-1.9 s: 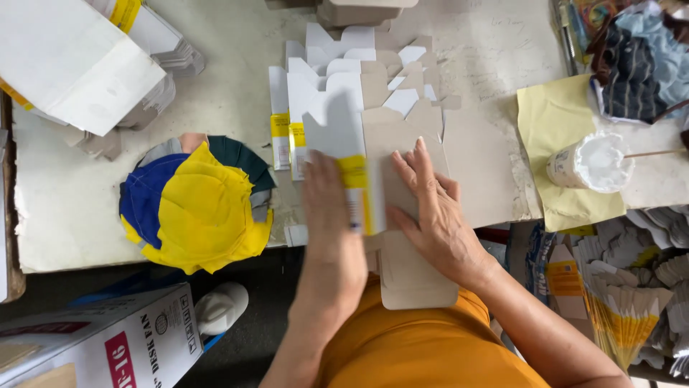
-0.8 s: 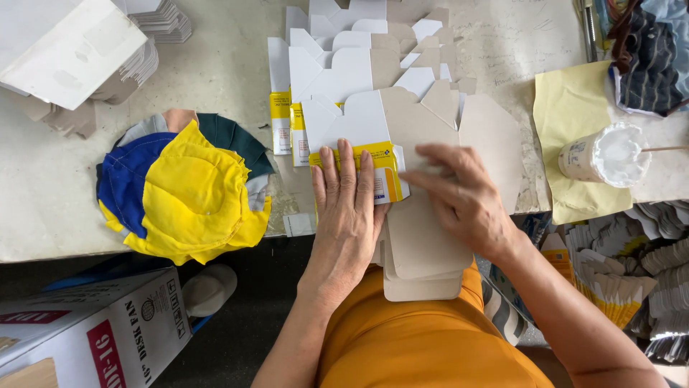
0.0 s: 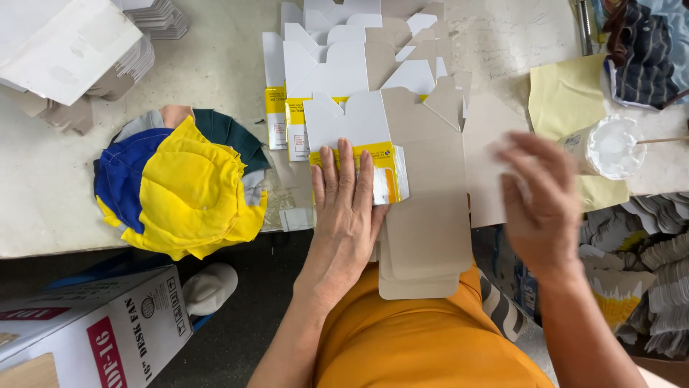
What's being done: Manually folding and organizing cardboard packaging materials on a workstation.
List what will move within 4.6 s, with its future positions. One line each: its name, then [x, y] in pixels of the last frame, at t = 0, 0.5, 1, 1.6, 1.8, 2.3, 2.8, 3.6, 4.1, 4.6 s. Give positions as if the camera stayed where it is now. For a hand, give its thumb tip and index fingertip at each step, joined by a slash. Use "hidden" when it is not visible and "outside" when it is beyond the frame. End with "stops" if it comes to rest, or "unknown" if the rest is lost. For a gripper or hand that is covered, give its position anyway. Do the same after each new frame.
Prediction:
yellow and blue round cloth pad: [181, 183] [181, 183] [181, 183] [180, 183] [311, 121] [348, 221] [125, 167] stops
white and yellow carton blank: [403, 178] [391, 177] [391, 181] [393, 178] [387, 183] [391, 161] [413, 171] [408, 178] [358, 217] [410, 208]
stack of folded white and yellow cartons: [353, 65] [353, 65] [353, 65] [353, 65] [353, 65] [353, 65] [353, 65] [383, 164] [337, 199] [360, 145]
left hand: [387, 207]/[362, 155] [389, 205]/[366, 155] [386, 207]/[365, 156] [207, 186]/[188, 142] [334, 169]/[335, 120] [383, 261]/[393, 228] [273, 114]/[228, 68] [339, 127]/[315, 103] [280, 259]/[213, 234] [299, 278]/[239, 225]
right hand: [497, 183]/[481, 166] [438, 182]/[488, 109] [414, 177]/[439, 123] [416, 178]/[440, 125] [415, 178]/[451, 126] [426, 168]/[437, 120] [443, 166]/[500, 109] [445, 162]/[538, 86] [385, 191]/[434, 91] [461, 200]/[548, 74]

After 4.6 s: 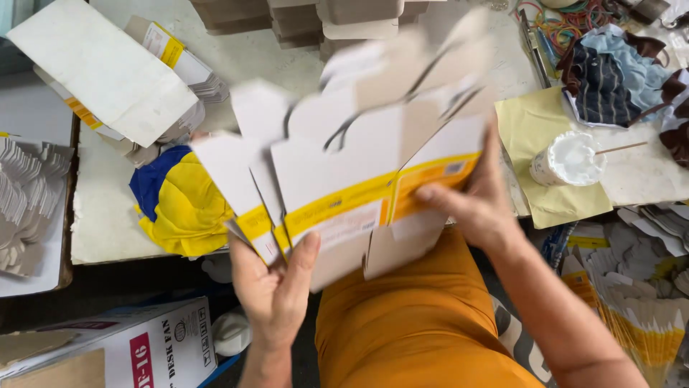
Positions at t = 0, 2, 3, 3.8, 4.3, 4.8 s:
white and yellow carton blank: [382, 196] [415, 93] [406, 158] [448, 136] [419, 155] [412, 155]
stack of folded white and yellow cartons: [355, 167] [412, 64] [406, 125] [456, 108] [421, 129] [411, 149]
right hand: [422, 193]/[472, 106] [463, 95]/outside [442, 155]/[453, 132] [458, 134]/[507, 89] [438, 154]/[451, 127] [454, 148]/[515, 72]

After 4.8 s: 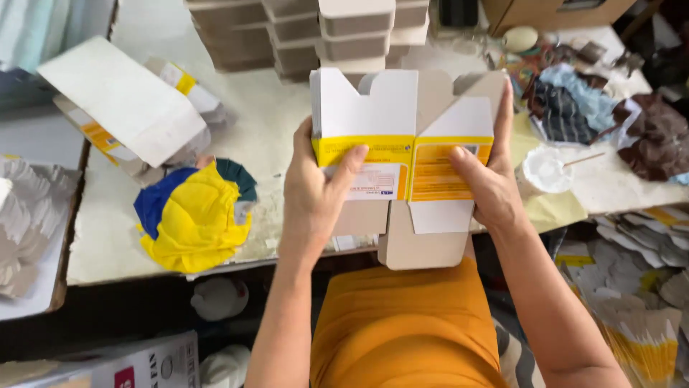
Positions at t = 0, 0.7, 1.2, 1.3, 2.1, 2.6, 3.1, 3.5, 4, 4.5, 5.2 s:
white and yellow carton blank: [407, 167] [385, 199] [385, 199] [385, 199] hidden hidden hidden hidden hidden hidden hidden
stack of folded white and yellow cartons: [405, 162] [321, 172] stops
white and yellow carton blank: hidden outside outside outside [398, 179] [395, 198] [395, 191] [396, 192] [409, 188] [406, 204] [410, 205]
left hand: [360, 148]/[319, 110] [413, 210]/[395, 157] [414, 212]/[398, 157] [414, 215]/[399, 162] [371, 253]/[368, 250] [360, 248]/[356, 240] [380, 218]/[355, 179] [388, 220]/[364, 183] [387, 216]/[369, 182] [383, 226]/[364, 188] [390, 225]/[368, 187]
right hand: [446, 159]/[497, 88] [393, 50]/outside unknown

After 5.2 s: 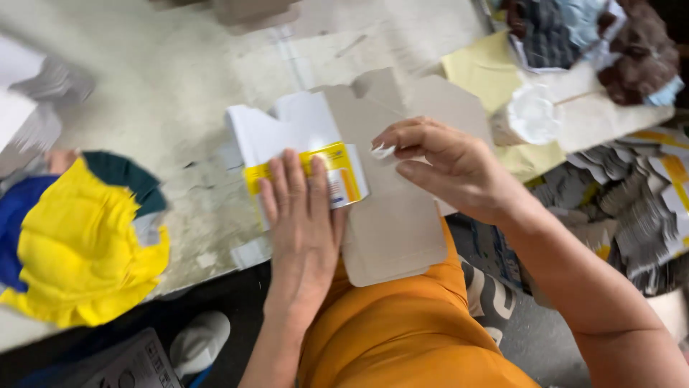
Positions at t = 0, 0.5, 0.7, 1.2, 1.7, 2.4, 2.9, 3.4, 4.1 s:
yellow and blue round cloth pad: [84, 237] [84, 237] [84, 237] [84, 237] [84, 237] [84, 237] [84, 237] [132, 245] [309, 251]
white and yellow carton blank: [371, 178] [366, 180] [366, 178] [365, 180] [358, 181] [338, 183] [327, 185] [333, 187] [326, 172]
left hand: [347, 203]/[312, 158] [356, 209]/[316, 164] [358, 208]/[319, 164] [356, 210]/[318, 165] [338, 213]/[301, 172] [343, 217]/[308, 172] [318, 216]/[290, 171] [125, 246]/[104, 207] [342, 289]/[347, 245]
right hand: [412, 163]/[393, 139] [381, 165]/[362, 157] [381, 155]/[364, 146] [389, 172]/[368, 165] [474, 179]/[494, 121] [366, 184]/[365, 120] [353, 176]/[354, 118] [349, 175]/[348, 117] [347, 171]/[354, 105]

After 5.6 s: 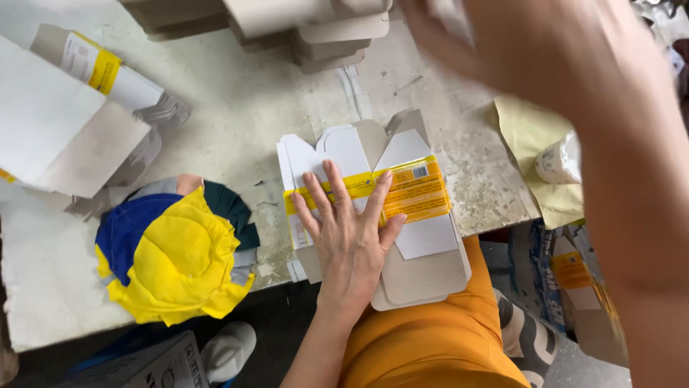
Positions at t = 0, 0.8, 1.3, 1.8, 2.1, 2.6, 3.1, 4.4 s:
yellow and blue round cloth pad: [178, 250] [178, 250] [178, 250] [178, 250] [178, 250] [178, 250] [178, 250] [310, 222]
white and yellow carton blank: [307, 13] [358, 198] [385, 199] [385, 203] [385, 204] [385, 205] [375, 208] [385, 212]
left hand: [403, 217]/[385, 172] [314, 276]/[294, 229] [359, 225]/[339, 188] [370, 230]/[344, 196] [372, 232]/[343, 194] [370, 231]/[341, 195] [366, 229]/[343, 203] [367, 239]/[362, 200]
right hand: [432, 67]/[420, 21] [383, 220]/[401, 157] [408, 180]/[442, 112] [397, 178]/[384, 170] [400, 187]/[376, 173] [455, 225]/[440, 213] [445, 212]/[499, 111] [389, 199]/[412, 143]

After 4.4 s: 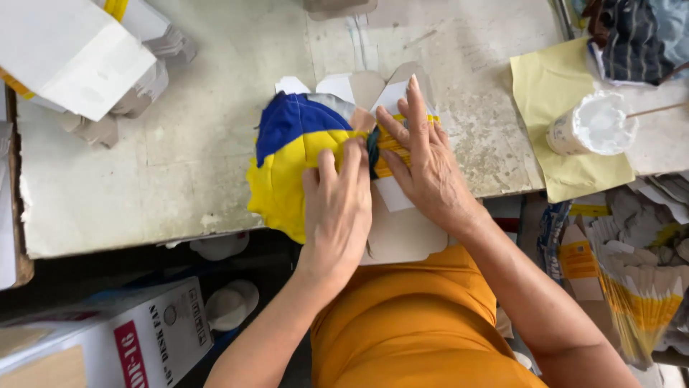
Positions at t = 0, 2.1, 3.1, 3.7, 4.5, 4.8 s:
yellow and blue round cloth pad: [308, 164] [175, 161] stops
white and yellow carton blank: [382, 162] [361, 153] hidden hidden hidden hidden
left hand: [361, 184]/[359, 145] [386, 174]/[378, 128] [301, 183]/[285, 145] [355, 175]/[333, 134] stops
right hand: [388, 149]/[411, 86] outside [366, 175]/[386, 98] [392, 136]/[377, 117] [408, 148]/[360, 119] [418, 191]/[376, 172]

